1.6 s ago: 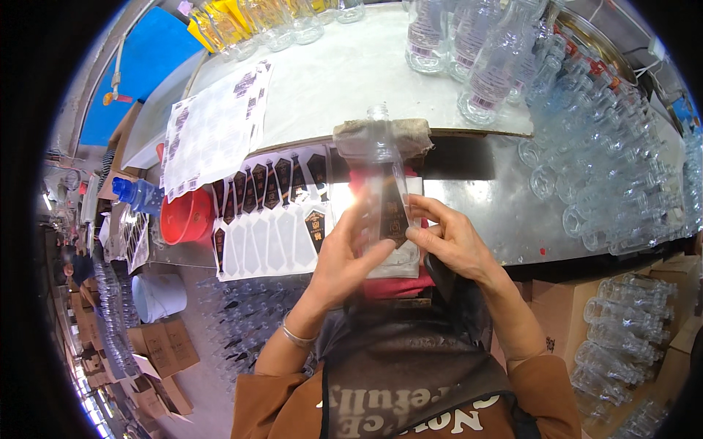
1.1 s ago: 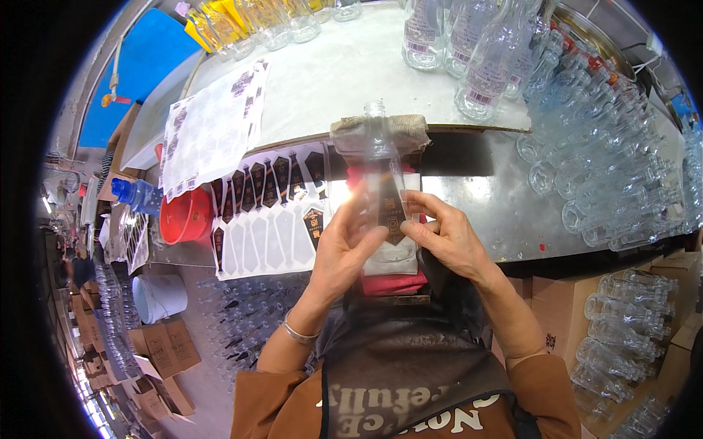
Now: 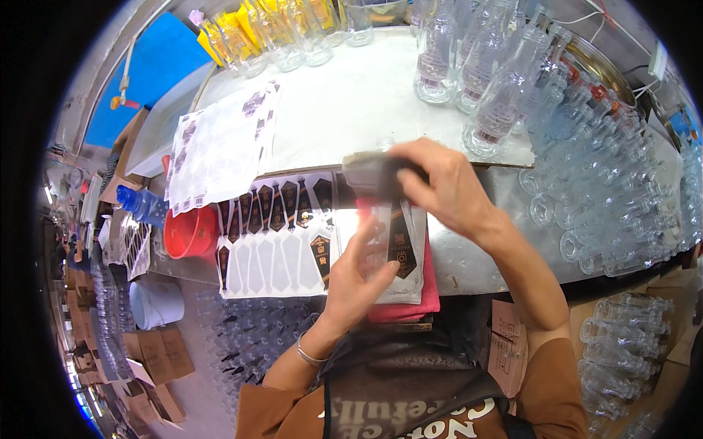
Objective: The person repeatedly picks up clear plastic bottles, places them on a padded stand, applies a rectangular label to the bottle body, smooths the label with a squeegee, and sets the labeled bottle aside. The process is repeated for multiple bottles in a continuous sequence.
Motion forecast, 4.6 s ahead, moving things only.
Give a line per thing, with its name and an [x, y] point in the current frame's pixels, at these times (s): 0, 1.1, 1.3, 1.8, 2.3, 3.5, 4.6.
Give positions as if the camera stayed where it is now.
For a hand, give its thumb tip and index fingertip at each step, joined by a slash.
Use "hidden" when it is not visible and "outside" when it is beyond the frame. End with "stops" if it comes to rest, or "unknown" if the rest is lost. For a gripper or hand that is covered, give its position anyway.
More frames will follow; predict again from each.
black squeegee: [400, 178] [433, 256] [432, 254] [431, 256] [432, 259] [434, 255] [433, 246]
left hand: [394, 267]/[372, 215] [380, 190]/[389, 196] [382, 193]/[392, 199] [375, 191]/[389, 194] [377, 194]/[391, 199] [378, 203]/[389, 198] [401, 236]/[381, 199]
right hand: [407, 171]/[397, 149] [416, 208]/[400, 181] [417, 217]/[396, 187] [420, 211]/[403, 180] [416, 215]/[398, 185] [419, 216]/[396, 186] [398, 192]/[400, 200]

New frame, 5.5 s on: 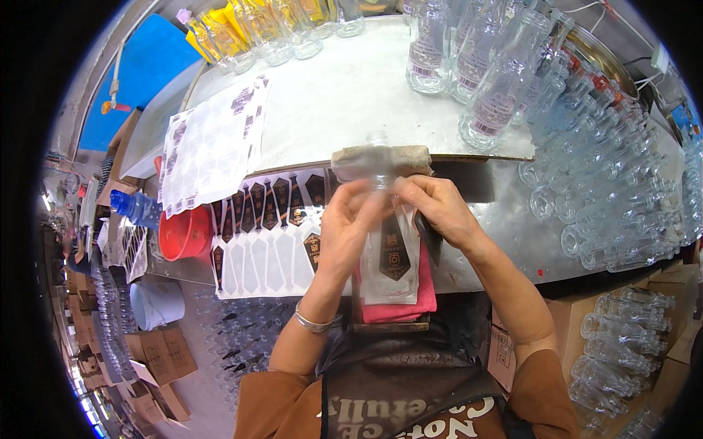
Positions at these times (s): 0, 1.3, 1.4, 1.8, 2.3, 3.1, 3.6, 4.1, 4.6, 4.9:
black squeegee: [429, 239] [440, 294] [440, 294] [464, 221] [386, 172] [445, 252] [458, 241] [415, 176] [422, 166] [431, 192]
left hand: [377, 192]/[372, 183] [376, 186]/[372, 179] [377, 187]/[373, 180] [389, 230]/[369, 195] [398, 243]/[369, 198] [381, 185]/[374, 184] [380, 181]/[371, 181] [370, 182]/[379, 185] [384, 169]/[381, 186] [387, 170]/[380, 184]
right hand: [395, 187]/[393, 202] [406, 256]/[405, 222] [405, 256]/[406, 223] [478, 191]/[459, 191] [402, 181]/[385, 160] [456, 258]/[444, 239] [469, 241]/[463, 219] [425, 168]/[418, 153] [432, 158]/[428, 139] [441, 182]/[434, 164]

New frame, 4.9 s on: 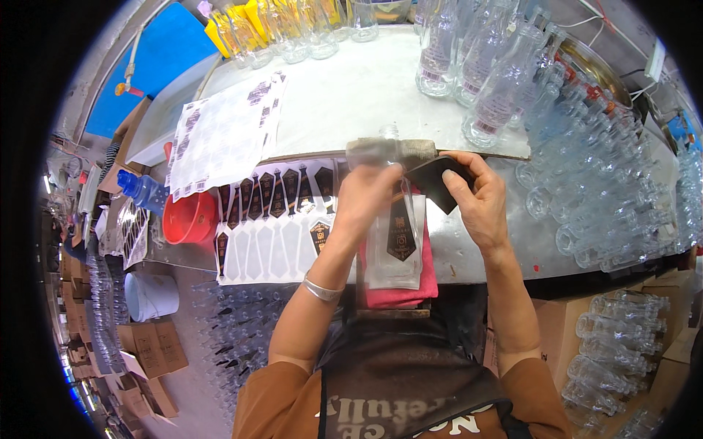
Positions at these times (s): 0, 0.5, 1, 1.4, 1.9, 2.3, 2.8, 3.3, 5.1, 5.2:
black squeegee: [437, 182] [432, 209] [426, 237] [422, 284] hidden hidden hidden hidden hidden hidden
clear rectangular barcode label: hidden hidden hidden hidden hidden hidden hidden [203, 166] [401, 222] [404, 223]
left hand: [396, 163]/[387, 178] [344, 214]/[343, 200] [396, 278]/[372, 217] [389, 278]/[360, 213] [400, 275]/[376, 227] [230, 174]/[194, 168] [212, 141]/[194, 143] [223, 188]/[208, 165] [388, 237]/[391, 198] [390, 237]/[393, 198]
right hand: [447, 173]/[440, 157] [400, 279]/[380, 276] [431, 247]/[418, 232] [438, 284]/[425, 270] [425, 266]/[427, 241] [463, 251]/[465, 235] [453, 240]/[455, 224] [446, 244]/[448, 226] [423, 242]/[425, 215] [419, 235]/[421, 210]

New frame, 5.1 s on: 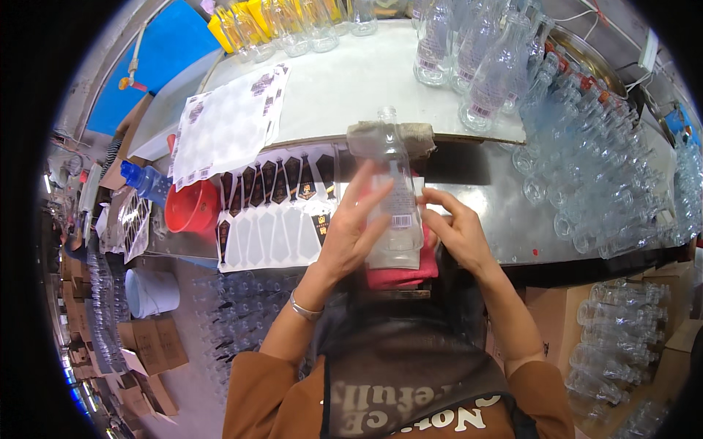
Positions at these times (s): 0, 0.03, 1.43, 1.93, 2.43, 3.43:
black squeegee: hidden hidden [426, 162] [426, 154] [425, 146] hidden
left hand: [387, 219]/[389, 180] [389, 219]/[392, 181] [398, 222]/[384, 173] [408, 255]/[355, 185] [406, 260]/[366, 189] [376, 190]/[363, 165]
right hand: [421, 224]/[423, 199] [418, 217]/[419, 195] [427, 171]/[420, 151] [386, 196]/[382, 190] [419, 179]/[411, 165] [423, 199]/[412, 183]

